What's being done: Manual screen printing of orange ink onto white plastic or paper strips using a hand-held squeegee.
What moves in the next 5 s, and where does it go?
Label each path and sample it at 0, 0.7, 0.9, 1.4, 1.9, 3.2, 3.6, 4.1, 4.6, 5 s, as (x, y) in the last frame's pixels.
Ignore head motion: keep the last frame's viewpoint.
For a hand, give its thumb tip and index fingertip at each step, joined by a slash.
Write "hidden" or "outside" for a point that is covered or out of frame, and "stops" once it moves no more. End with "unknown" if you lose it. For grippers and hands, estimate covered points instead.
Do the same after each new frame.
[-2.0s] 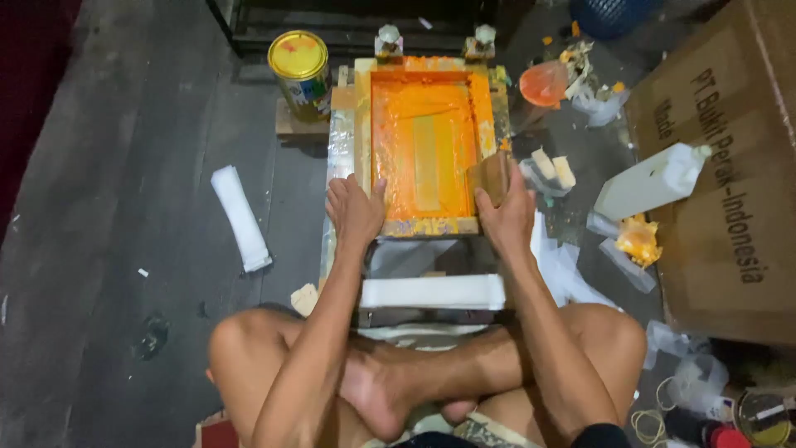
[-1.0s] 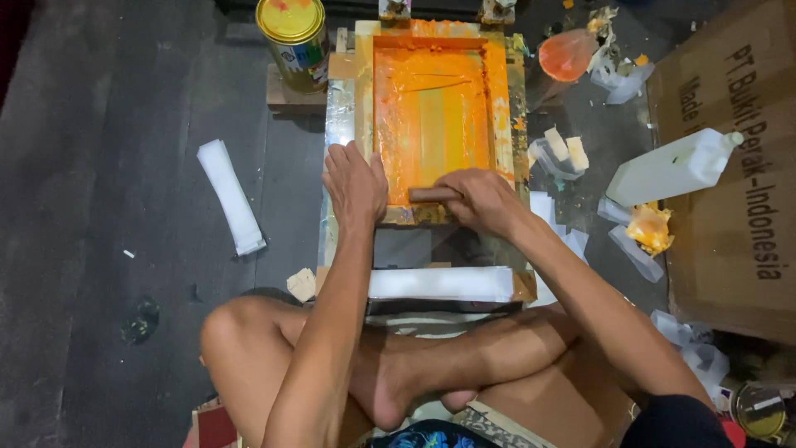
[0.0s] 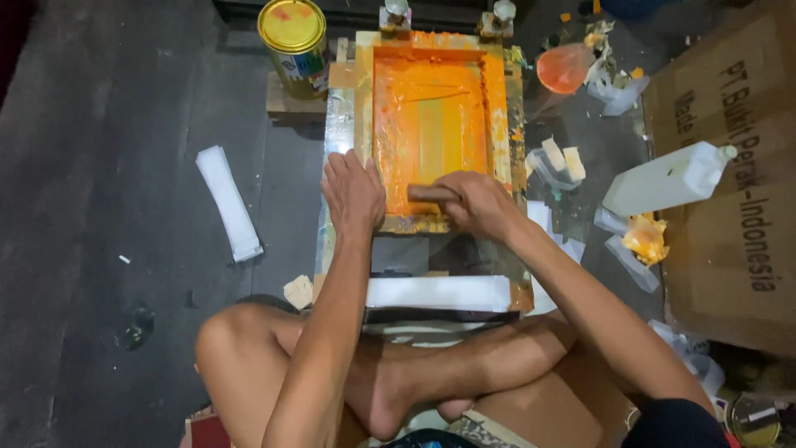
wooden squeegee: (438, 194) (441, 106) (437, 119) (440, 204) (439, 104) (438, 114) (441, 208) (444, 129) (440, 192) (448, 210)
right hand: (450, 205)/(434, 196) (449, 120)/(439, 104) (443, 130)/(437, 114) (447, 211)/(445, 196) (444, 113)/(443, 99) (444, 124)/(444, 111) (454, 208)/(451, 202) (450, 142)/(451, 127) (447, 197)/(447, 187) (448, 219)/(456, 206)

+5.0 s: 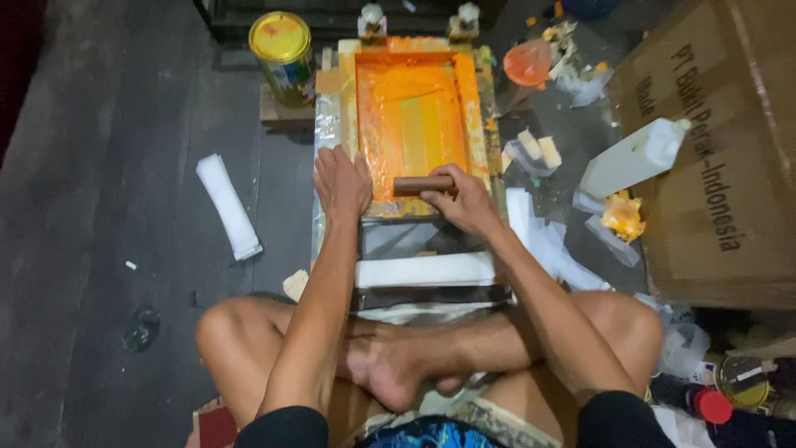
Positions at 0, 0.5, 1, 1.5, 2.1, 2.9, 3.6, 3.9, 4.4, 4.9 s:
wooden squeegee: (424, 185) (431, 185) (425, 177) (412, 115) (415, 180) (412, 176) (415, 122) (413, 129) (417, 191) (412, 105)
left hand: (358, 154)/(344, 152) (367, 157)/(349, 154) (360, 158)/(345, 156) (356, 145)/(340, 146) (361, 167)/(343, 161) (358, 173)/(343, 168) (361, 171)/(344, 166) (359, 171)/(343, 165) (356, 166)/(340, 161) (360, 171)/(344, 165)
right hand: (425, 193)/(431, 180) (431, 185)/(442, 178) (422, 189)/(424, 179) (416, 128)/(412, 109) (419, 190)/(421, 178) (422, 179)/(420, 169) (422, 136)/(416, 121) (422, 138)/(414, 125) (443, 199)/(423, 183) (422, 116)/(412, 99)

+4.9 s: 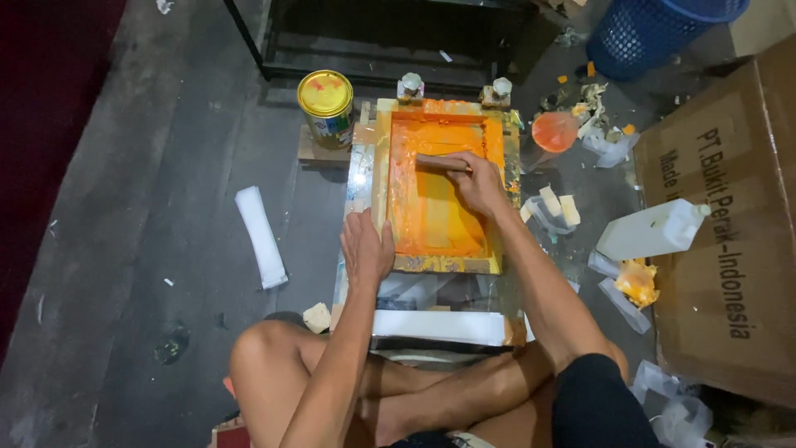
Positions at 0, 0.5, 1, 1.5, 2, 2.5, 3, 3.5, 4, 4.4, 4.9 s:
wooden squeegee: (443, 163) (443, 250) (439, 187) (442, 228) (441, 246) (442, 181) (441, 246) (441, 155) (442, 248) (442, 238) (440, 181)
right hand: (451, 173)/(444, 158) (462, 257)/(447, 241) (447, 200)/(437, 185) (457, 241)/(441, 224) (457, 256)/(440, 242) (448, 192)/(441, 178) (459, 257)/(442, 241) (446, 164)/(439, 149) (460, 257)/(444, 243) (454, 246)/(439, 234) (447, 193)/(438, 178)

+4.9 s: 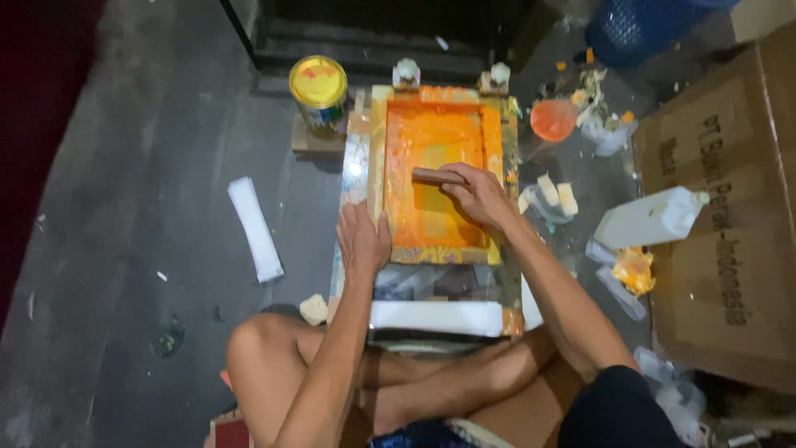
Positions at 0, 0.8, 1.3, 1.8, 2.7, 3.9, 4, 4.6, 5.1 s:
wooden squeegee: (440, 177) (443, 179) (441, 209) (440, 240) (439, 244) (438, 244) (438, 240) (441, 151) (438, 241)
right hand: (447, 188)/(438, 174) (453, 191)/(445, 176) (450, 219)/(442, 204) (455, 246)/(440, 233) (456, 253)/(443, 237) (456, 254)/(442, 237) (453, 248)/(441, 231) (446, 162)/(442, 145) (454, 252)/(441, 233)

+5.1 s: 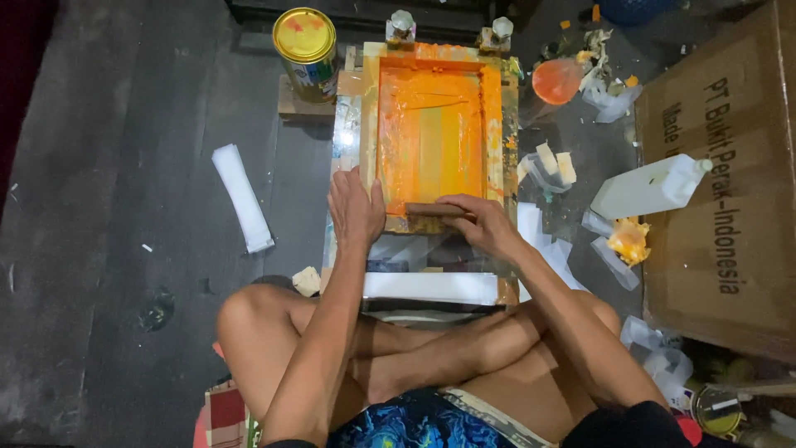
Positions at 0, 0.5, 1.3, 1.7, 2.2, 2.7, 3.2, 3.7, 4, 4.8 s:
wooden squeegee: (437, 210) (438, 150) (439, 206) (440, 157) (437, 166) (440, 212) (436, 123) (437, 208) (434, 212) (433, 203)
right hand: (452, 222)/(440, 202) (447, 166)/(440, 147) (454, 215)/(442, 199) (447, 170)/(440, 151) (445, 179)/(439, 159) (460, 225)/(446, 205) (439, 136)/(436, 116) (454, 220)/(441, 199) (453, 220)/(438, 201) (449, 212)/(437, 194)

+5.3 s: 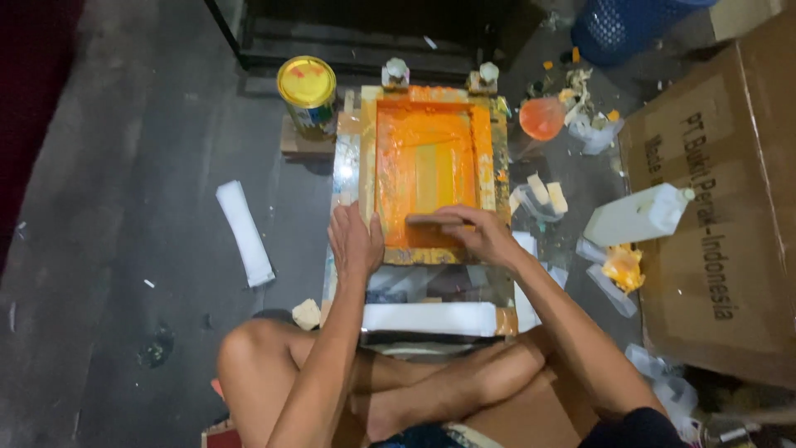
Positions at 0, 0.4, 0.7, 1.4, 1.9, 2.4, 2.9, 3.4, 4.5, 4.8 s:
wooden squeegee: (435, 220) (433, 162) (432, 236) (435, 156) (434, 235) (434, 226) (431, 174) (434, 240) (434, 234) (438, 232)
right hand: (447, 229)/(434, 213) (439, 174)/(434, 155) (446, 244)/(435, 225) (441, 168)/(436, 150) (447, 243)/(436, 227) (449, 234)/(436, 217) (441, 187)/(434, 167) (447, 249)/(435, 231) (449, 241)/(437, 225) (446, 242)/(438, 223)

